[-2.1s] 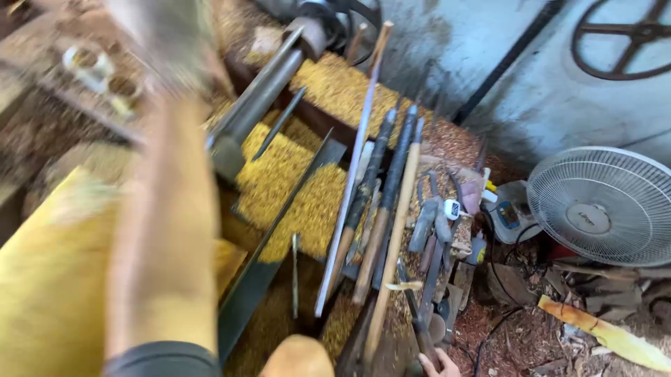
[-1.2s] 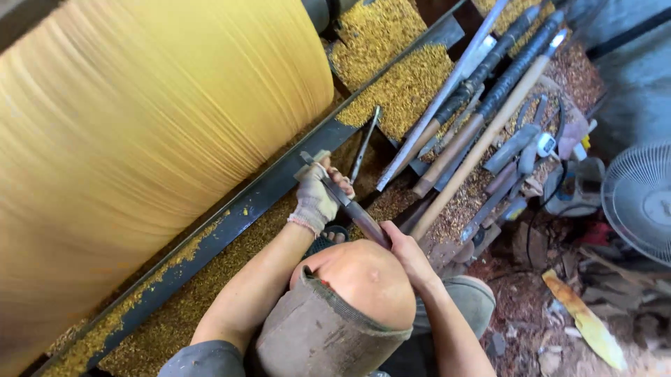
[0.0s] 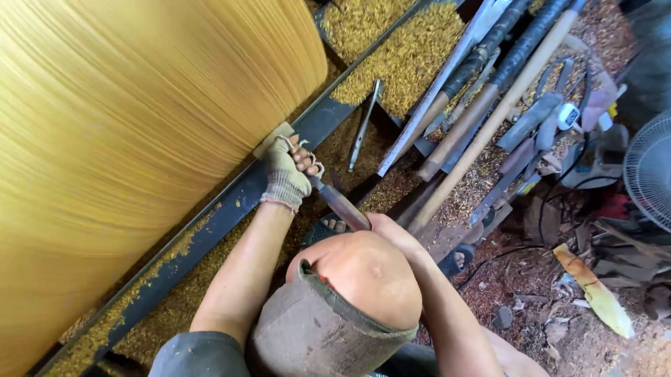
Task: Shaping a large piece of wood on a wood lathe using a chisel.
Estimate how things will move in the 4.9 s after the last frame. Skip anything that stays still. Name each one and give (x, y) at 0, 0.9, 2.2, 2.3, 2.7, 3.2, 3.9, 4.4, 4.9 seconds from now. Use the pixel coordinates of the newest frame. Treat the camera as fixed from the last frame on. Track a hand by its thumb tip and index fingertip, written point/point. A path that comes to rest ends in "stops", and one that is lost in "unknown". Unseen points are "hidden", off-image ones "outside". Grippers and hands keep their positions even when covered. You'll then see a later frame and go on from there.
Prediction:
wooden-handled turning chisel with chip guard: (327, 193) (322, 188) (321, 178) stops
left hand: (293, 135)/(290, 151) (290, 138)/(286, 148) (286, 124)/(285, 134) stops
right hand: (356, 223)/(349, 228) (352, 213)/(342, 220) (342, 218)/(336, 217) (339, 222)/(337, 217) (340, 225)/(343, 222) (343, 213)/(333, 218) (343, 210)/(332, 215) (340, 214)/(331, 215) (344, 204)/(331, 211)

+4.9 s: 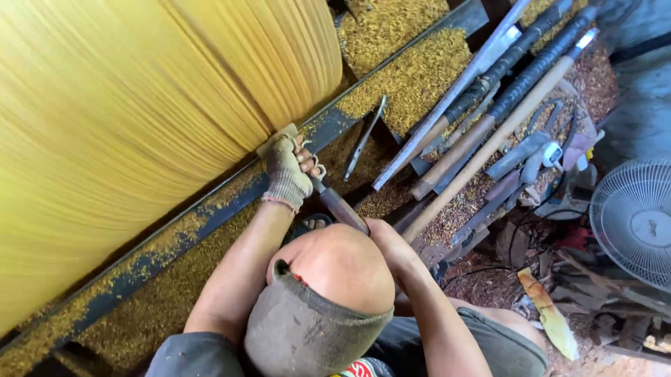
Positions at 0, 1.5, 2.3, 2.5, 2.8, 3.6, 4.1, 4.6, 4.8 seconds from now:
left hand: (296, 139)/(295, 150) (307, 135)/(305, 148) (303, 137)/(302, 146) (301, 136)/(302, 144) (302, 136)/(308, 139) (299, 138)/(303, 140) (303, 132)/(304, 143) (308, 133)/(306, 145) (308, 134)/(308, 143)
right hand: (353, 227)/(341, 234) (351, 241)/(348, 236) (349, 244)/(349, 238) (347, 245)/(348, 239) (348, 243)/(347, 238) (348, 241)/(348, 235) (352, 240)/(356, 232) (355, 241)/(360, 235) (357, 240)/(362, 233)

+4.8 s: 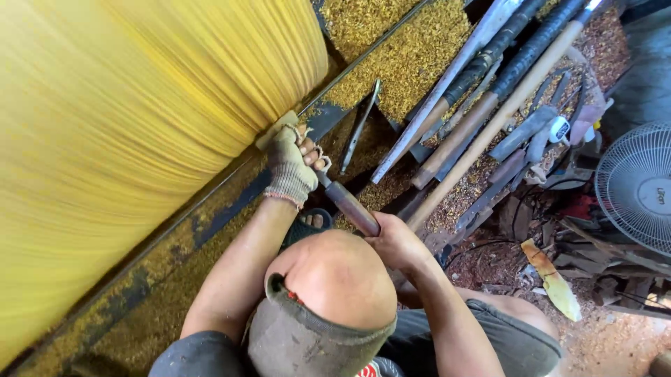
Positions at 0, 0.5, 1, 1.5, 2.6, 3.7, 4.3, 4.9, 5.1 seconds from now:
left hand: (296, 132)/(296, 141) (298, 128)/(296, 141) (302, 127)/(300, 139) (303, 125)/(300, 139) (304, 120)/(303, 133) (309, 121)/(306, 135) (312, 119)/(307, 135) stops
right hand: (354, 241)/(358, 233) (356, 242)/(361, 231) (359, 241)/(364, 231) (365, 242)/(367, 232) (367, 240)/(368, 229) (369, 243)/(369, 227) (371, 241)/(375, 230) stops

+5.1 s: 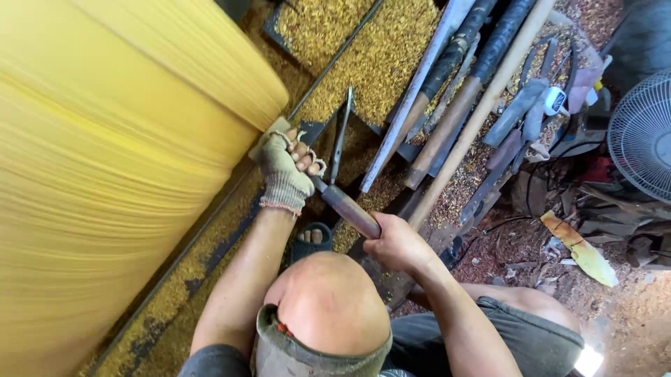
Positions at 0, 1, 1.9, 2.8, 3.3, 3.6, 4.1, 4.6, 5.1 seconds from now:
wooden-handled turning chisel with chip guard: (330, 194) (335, 190) (336, 189) (337, 188) (344, 185) (339, 188) (338, 186) (335, 186) (340, 179)
left hand: (291, 129)/(288, 144) (294, 126)/(290, 142) (295, 124)/(294, 139) (298, 121)/(295, 138) (305, 118)/(303, 134) (302, 119)/(300, 135) (301, 119)/(298, 134) (297, 119)/(294, 134) (303, 113)/(301, 127)

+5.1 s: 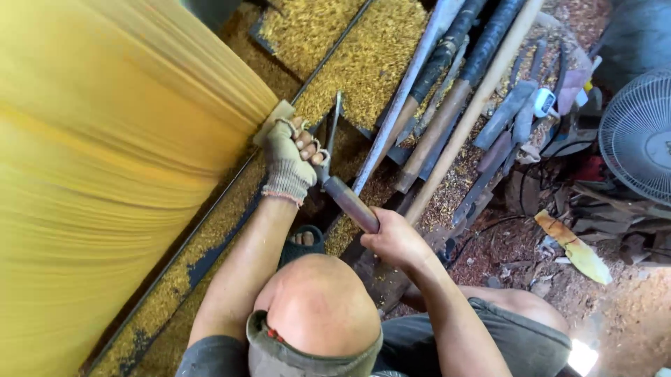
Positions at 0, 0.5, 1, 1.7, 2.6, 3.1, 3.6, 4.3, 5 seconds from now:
left hand: (296, 120)/(294, 135) (295, 121)/(294, 135) (294, 125)/(291, 138) (286, 129)/(284, 145) (300, 117)/(297, 130) (294, 119)/(293, 134) (292, 121)/(289, 136) (283, 128)/(282, 141) (304, 108)/(309, 114)

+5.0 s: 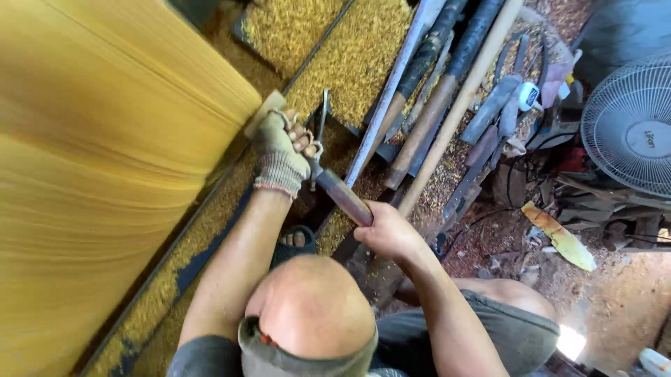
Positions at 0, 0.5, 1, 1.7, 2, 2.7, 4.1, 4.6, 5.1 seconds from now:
left hand: (286, 107)/(291, 113) (290, 103)/(292, 113) (290, 104)/(286, 121) (283, 113)/(281, 124) (282, 113)/(282, 125) (281, 116)/(279, 131) (287, 117)/(291, 123) (290, 108)/(287, 122) (282, 117)/(284, 123)

